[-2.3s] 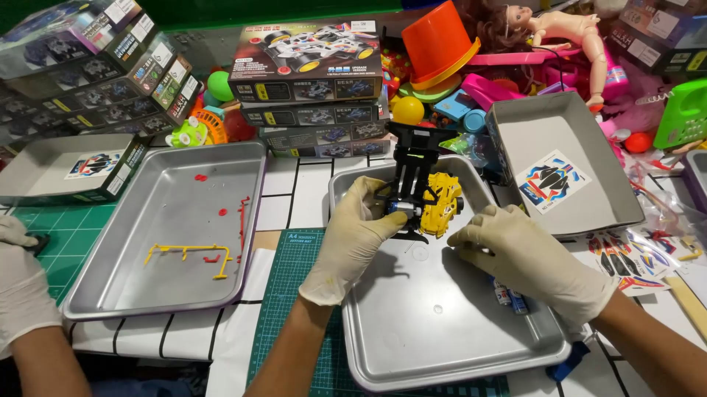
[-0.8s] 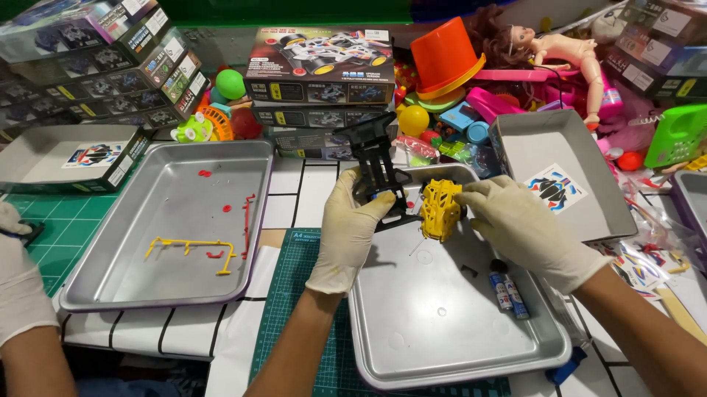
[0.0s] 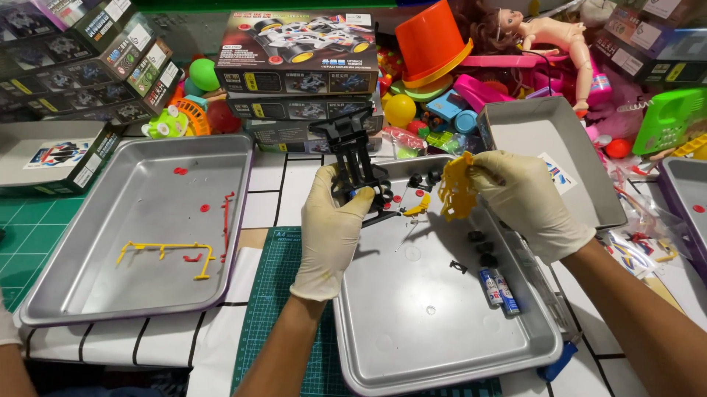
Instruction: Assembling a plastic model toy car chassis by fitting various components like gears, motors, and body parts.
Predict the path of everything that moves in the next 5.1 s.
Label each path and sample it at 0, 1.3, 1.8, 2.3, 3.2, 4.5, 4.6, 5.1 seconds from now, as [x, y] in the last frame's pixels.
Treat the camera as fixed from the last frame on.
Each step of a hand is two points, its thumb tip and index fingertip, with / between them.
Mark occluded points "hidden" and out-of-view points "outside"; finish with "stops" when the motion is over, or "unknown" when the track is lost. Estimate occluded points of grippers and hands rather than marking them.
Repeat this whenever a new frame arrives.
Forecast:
black toy car chassis: [356, 163] [386, 188] [318, 161] [343, 164] [367, 177] [400, 206] [405, 214] [429, 243]
yellow toy car body shell: [458, 186] [435, 213] [407, 307] [440, 335] stops
small curved yellow plastic piece: [419, 206] [419, 206] [419, 206] [413, 209] hidden [448, 216] [448, 216] hidden
left hand: [375, 186]/[358, 170] [405, 217]/[391, 183] [343, 176]/[328, 153] [363, 187]/[346, 161] [374, 201]/[363, 177] [406, 217]/[383, 179] [412, 222]/[405, 197] [425, 242]/[425, 237]
right hand: [476, 175]/[467, 167] [434, 210]/[428, 183] [407, 307]/[410, 290] [439, 216]/[422, 204] [439, 217]/[423, 216] [453, 203]/[445, 198] [453, 203]/[440, 199] [437, 210]/[424, 198]

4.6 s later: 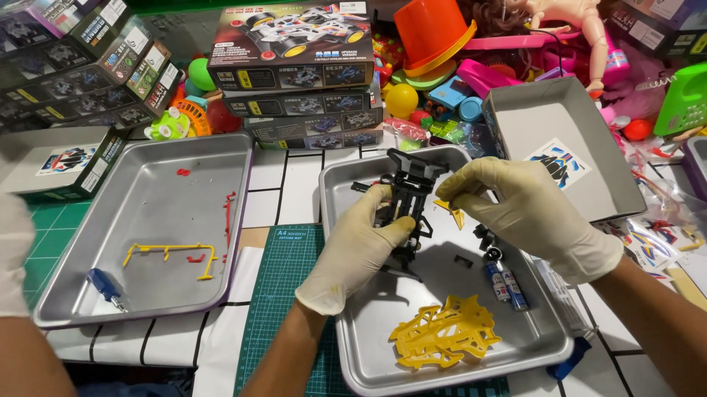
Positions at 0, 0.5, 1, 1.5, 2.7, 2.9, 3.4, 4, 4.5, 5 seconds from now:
black toy car chassis: [407, 210] [431, 240] [436, 241] [432, 240] [430, 230] [432, 230] [431, 231] [428, 242] [430, 242] [418, 232]
left hand: [413, 219]/[406, 192] [427, 239]/[428, 234] [428, 242]/[429, 237] [424, 237]/[432, 228] [425, 229]/[433, 207] [429, 232]/[434, 208] [433, 236]/[440, 209] [441, 234]/[444, 222] [428, 220]/[430, 224] [407, 207]/[409, 211]
right hand: [456, 196]/[443, 193] [440, 205]/[425, 192] [442, 200]/[437, 194] [443, 208]/[427, 205] [443, 208]/[429, 196] [446, 199]/[442, 186] [444, 199]/[448, 195] [442, 214]/[446, 203] [446, 210]/[445, 196] [451, 206]/[449, 163]

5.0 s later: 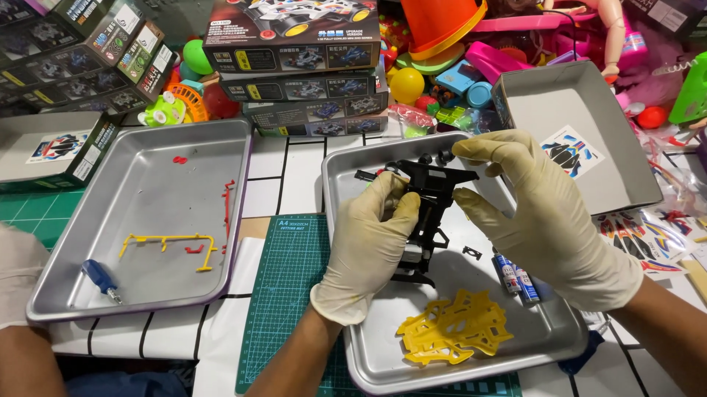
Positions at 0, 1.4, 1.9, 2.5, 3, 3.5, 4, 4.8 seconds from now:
black toy car chassis: [425, 221] [372, 196] [371, 199] [378, 202] [382, 201] stops
small curved yellow plastic piece: hidden [460, 200] [467, 206] [467, 210] [461, 222] [443, 217] [445, 230] [440, 238]
left hand: [414, 195]/[416, 199] [357, 168]/[359, 174] [352, 176]/[360, 167] [358, 178]/[365, 166] [361, 178]/[367, 169] stops
right hand: [461, 194]/[460, 148] [477, 202]/[458, 187] [481, 201]/[465, 186] [472, 205]/[474, 196] [467, 211]/[464, 204] [455, 222]/[450, 213] [448, 225]/[441, 216] [451, 238]/[437, 231]

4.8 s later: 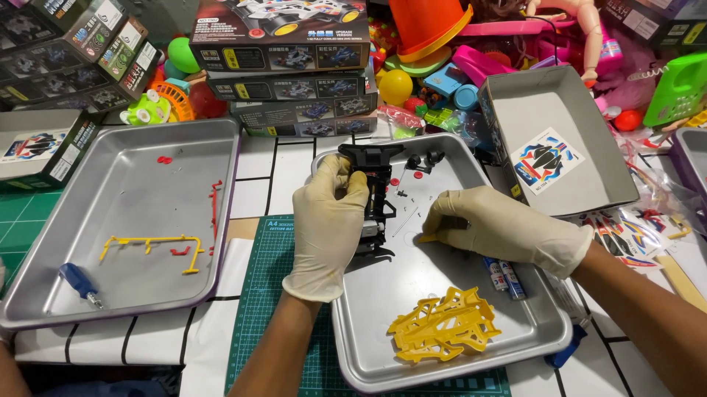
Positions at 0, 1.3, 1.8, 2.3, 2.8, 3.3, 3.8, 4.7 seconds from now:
black toy car chassis: [373, 202] [364, 200] [348, 191] [368, 195] [375, 204] [386, 207] [391, 211] [394, 220]
small curved yellow plastic piece: [426, 238] [441, 243] stops
left hand: [353, 177]/[356, 167] [342, 178]/[347, 165] [325, 178]/[330, 166] [345, 177]/[349, 165] [352, 178]/[352, 168] [368, 179]/[363, 187] [376, 182]/[367, 193] [379, 189]/[370, 198]
right hand: [437, 238]/[424, 231] [449, 167]/[446, 160] [433, 180]/[429, 176] [410, 201]/[407, 192] [443, 153]/[431, 144] [422, 179]/[415, 161] [418, 179]/[409, 169] [410, 195]/[401, 187]

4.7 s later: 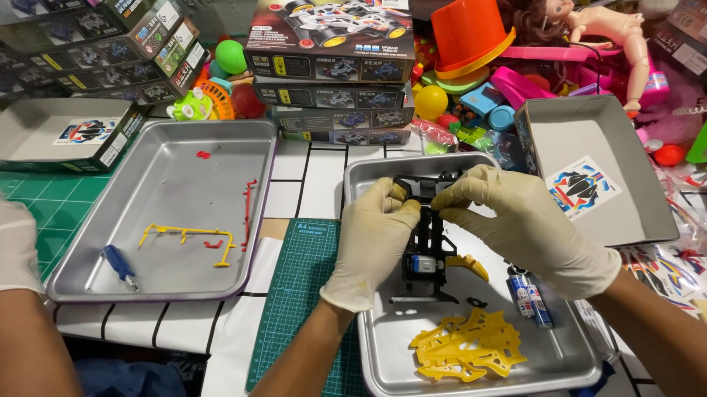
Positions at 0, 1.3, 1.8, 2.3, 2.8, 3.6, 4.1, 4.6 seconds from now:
black toy car chassis: [425, 236] [425, 239] [424, 240] [425, 239] [425, 240] [428, 236] [432, 221] [431, 214]
left hand: [413, 205]/[404, 213] [418, 210]/[417, 214] [416, 210]/[412, 215] [418, 212]/[419, 210] [416, 215]/[417, 214] [419, 205]/[414, 210] [420, 197]/[416, 195] [420, 196]/[416, 183]
right hand: [443, 214]/[436, 205] [447, 212]/[438, 202] [446, 215]/[437, 206] [444, 211]/[433, 203] [451, 222]/[434, 219] [439, 206]/[438, 199] [442, 208]/[474, 165] [443, 198]/[456, 183]

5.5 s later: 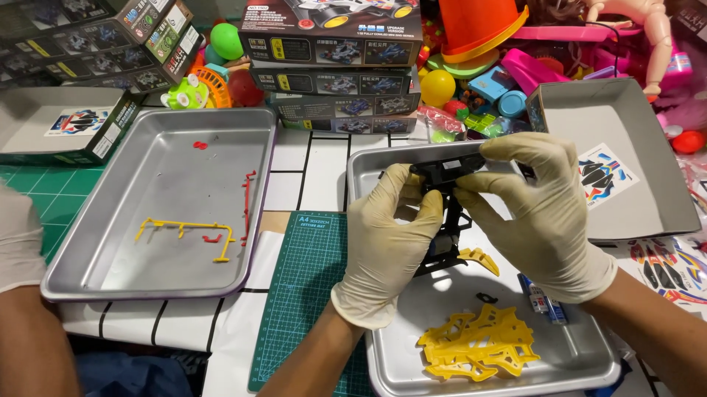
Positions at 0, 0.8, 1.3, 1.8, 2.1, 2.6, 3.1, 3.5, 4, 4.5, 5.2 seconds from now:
left hand: [432, 190]/[428, 176] [438, 196]/[434, 180] [441, 198]/[436, 180] [431, 194]/[428, 183] [434, 193]/[430, 184] [435, 189]/[428, 182] [439, 193]/[437, 180] [434, 190]/[426, 173] [439, 200]/[428, 169] [436, 198]/[421, 168] [429, 193]/[415, 167]
right hand: [456, 184]/[470, 175] [460, 195]/[464, 154] [463, 196]/[463, 162] [466, 192]/[461, 156] [461, 191]/[458, 156] [462, 196]/[453, 155] [455, 197]/[459, 155] [450, 203]/[453, 149] [456, 195]/[458, 147] [451, 199]/[454, 149] [456, 197]/[464, 135]

